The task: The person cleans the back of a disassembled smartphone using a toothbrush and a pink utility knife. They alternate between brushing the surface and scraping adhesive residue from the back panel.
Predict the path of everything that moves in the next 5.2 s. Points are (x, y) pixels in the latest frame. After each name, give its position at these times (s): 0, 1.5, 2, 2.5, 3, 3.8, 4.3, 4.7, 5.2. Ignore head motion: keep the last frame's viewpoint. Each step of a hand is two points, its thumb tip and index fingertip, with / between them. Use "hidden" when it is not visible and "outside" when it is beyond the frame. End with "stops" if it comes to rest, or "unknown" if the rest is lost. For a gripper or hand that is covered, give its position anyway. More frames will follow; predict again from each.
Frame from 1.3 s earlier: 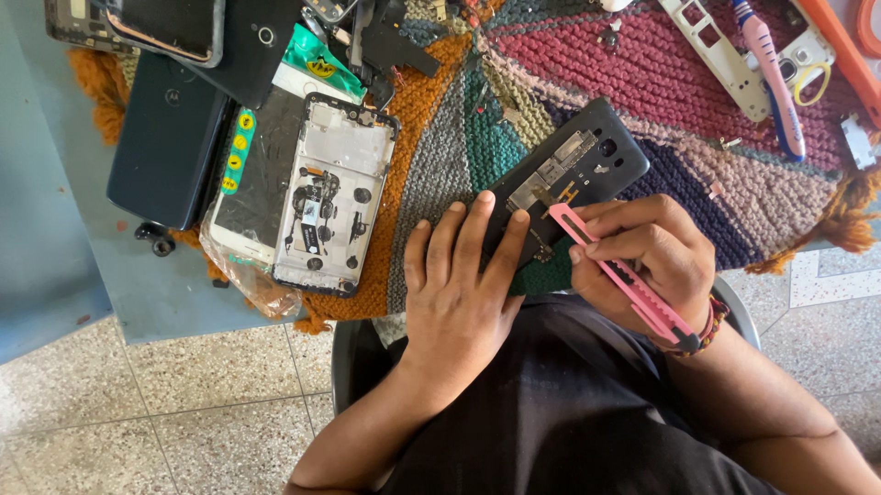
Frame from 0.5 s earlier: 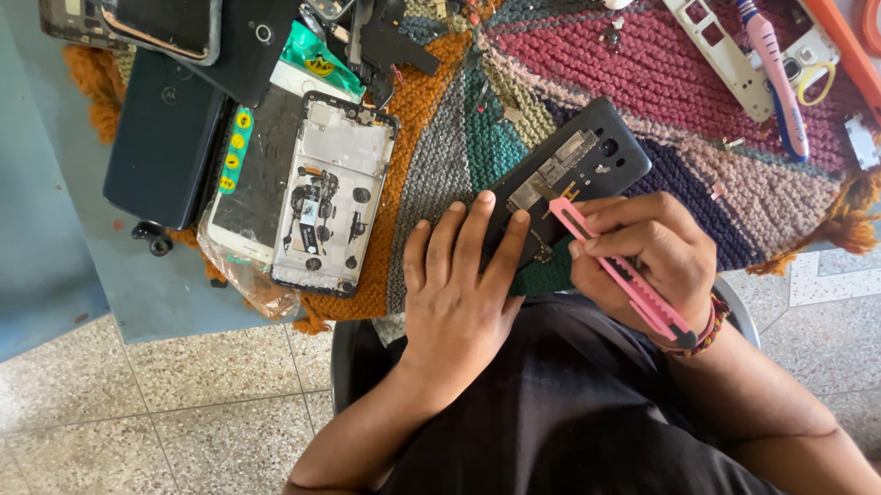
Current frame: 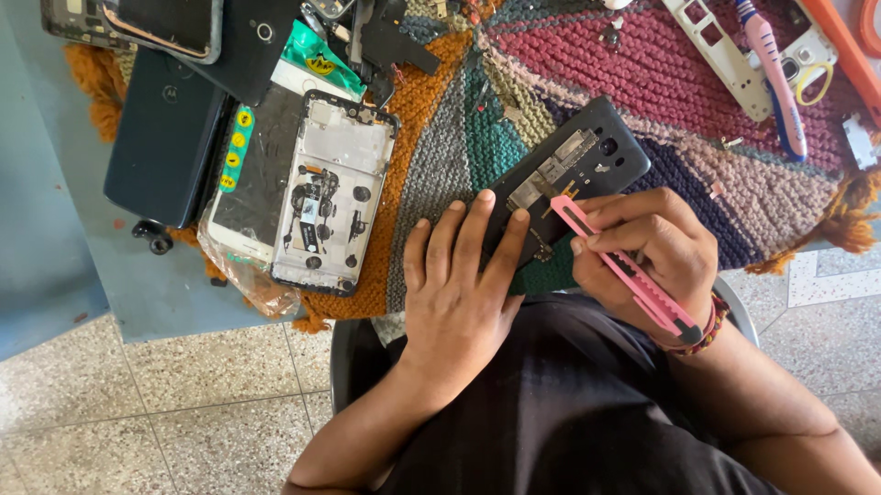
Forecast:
pink utility knife: (624, 267) (624, 268) (622, 269) (629, 271) (627, 264) (607, 274) stops
right hand: (576, 236)/(601, 241) (580, 229)/(604, 240) (575, 233)/(599, 241) (578, 240)/(603, 240) (575, 234)/(599, 242) (572, 244)/(585, 253) stops

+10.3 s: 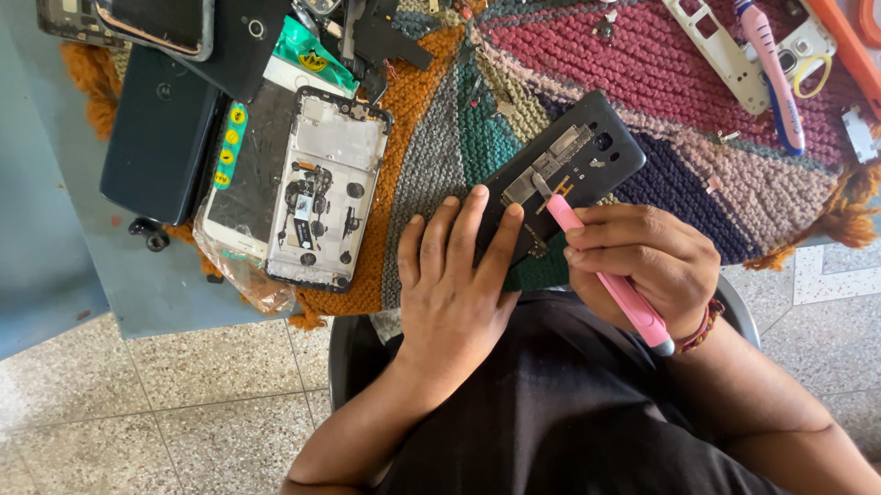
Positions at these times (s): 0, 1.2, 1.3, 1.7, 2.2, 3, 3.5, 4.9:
pink utility knife: (607, 272) (577, 213) (590, 208) (600, 215) (620, 228) (650, 264) (646, 266) (649, 258)
narrow circuit board with metal shields: (546, 164) (516, 156) (520, 156) (522, 157) (533, 206) (512, 207) stops
black phone back panel: (557, 180) (536, 174) (537, 173) (541, 173) (548, 175) (554, 169) stops
left hand: (512, 274)/(515, 209) (520, 278)/(539, 243) (532, 284)/(541, 252) (538, 288)/(530, 252) (541, 286)/(527, 235) (553, 285)/(502, 220) stops
right hand: (570, 239)/(585, 247) (539, 211)/(533, 198) (546, 219)/(554, 192) (571, 213)/(572, 202) (575, 239)/(590, 229) (583, 251)/(603, 245) stops

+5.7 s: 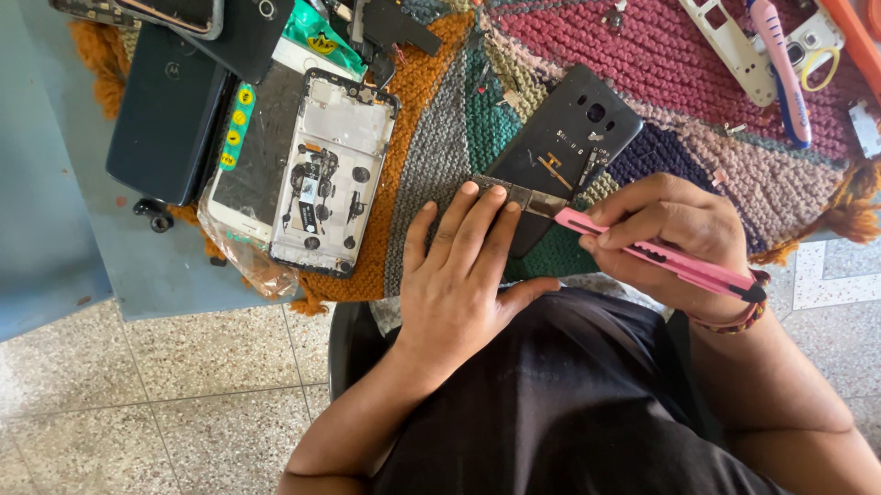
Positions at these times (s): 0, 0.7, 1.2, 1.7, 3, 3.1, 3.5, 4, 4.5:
pink utility knife: (655, 254) (655, 249) (655, 248) (654, 249) (661, 250) (657, 258) (657, 257) (665, 257) (724, 251)
right hand: (587, 243)/(611, 238) (587, 237)/(611, 233) (586, 237)/(612, 232) (587, 238)/(613, 232) (589, 244)/(616, 240) (590, 249)/(614, 242) (588, 245)/(612, 238) (589, 251)/(614, 245) (655, 233)/(622, 211)

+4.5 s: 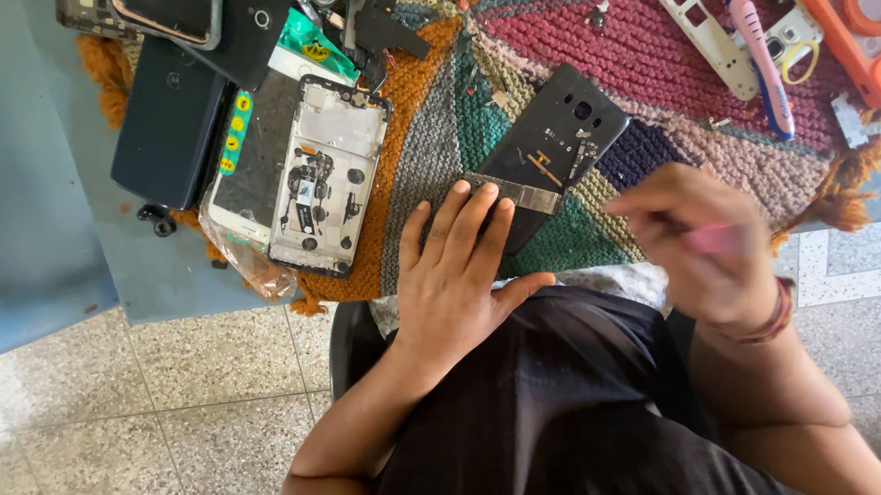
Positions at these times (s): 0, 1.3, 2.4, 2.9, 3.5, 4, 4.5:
pink utility knife: (709, 238) (705, 114) stops
pink and blue toothbrush: (761, 56) (761, 56) (761, 56) (777, 44) (696, 153) (597, 239) (580, 246)
narrow circuit board with metal shields: (512, 193) (513, 193) (527, 193) (526, 187) (526, 190) (535, 185) (537, 185)
right hand: (647, 227)/(614, 206) (705, 146)/(718, 121) (707, 165)/(712, 147) (748, 112)/(773, 80) (721, 204)/(710, 159) (634, 261)/(614, 219) (629, 274)/(598, 227)

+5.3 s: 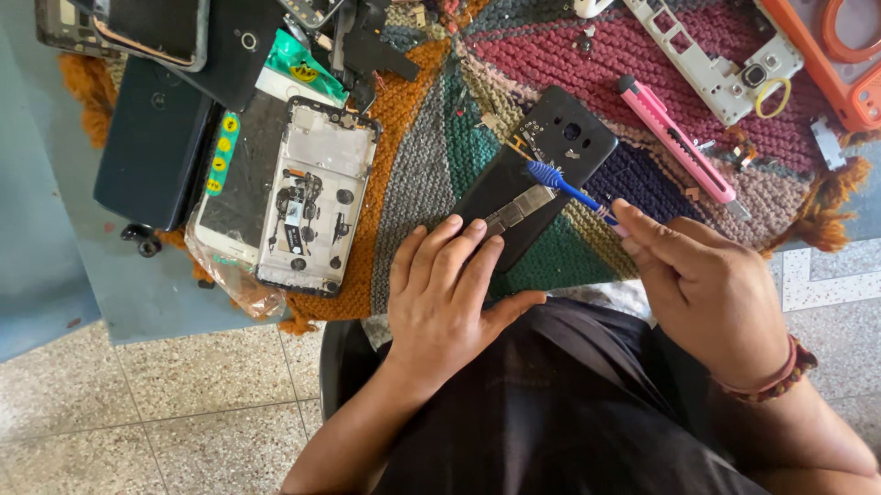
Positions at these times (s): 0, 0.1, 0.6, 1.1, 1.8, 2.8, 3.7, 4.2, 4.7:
pink utility knife: (679, 142) (679, 142) (679, 142) (768, 138) (605, 278) (607, 269) (610, 261) stops
pink and blue toothbrush: (608, 216) (606, 213) (727, 66) stops
narrow circuit board with metal shields: (513, 212) (514, 209) (516, 205) (521, 200) (524, 191) stops
left hand: (542, 291)/(493, 239) (543, 291)/(494, 236) (536, 286)/(494, 242) (518, 272)/(497, 238) stops
right hand: (625, 245)/(615, 205) (629, 239)/(626, 196) (714, 176)/(759, 135) (721, 178)/(742, 136) (548, 252)/(570, 253) (548, 246)/(573, 247) (552, 243)/(576, 241) stops

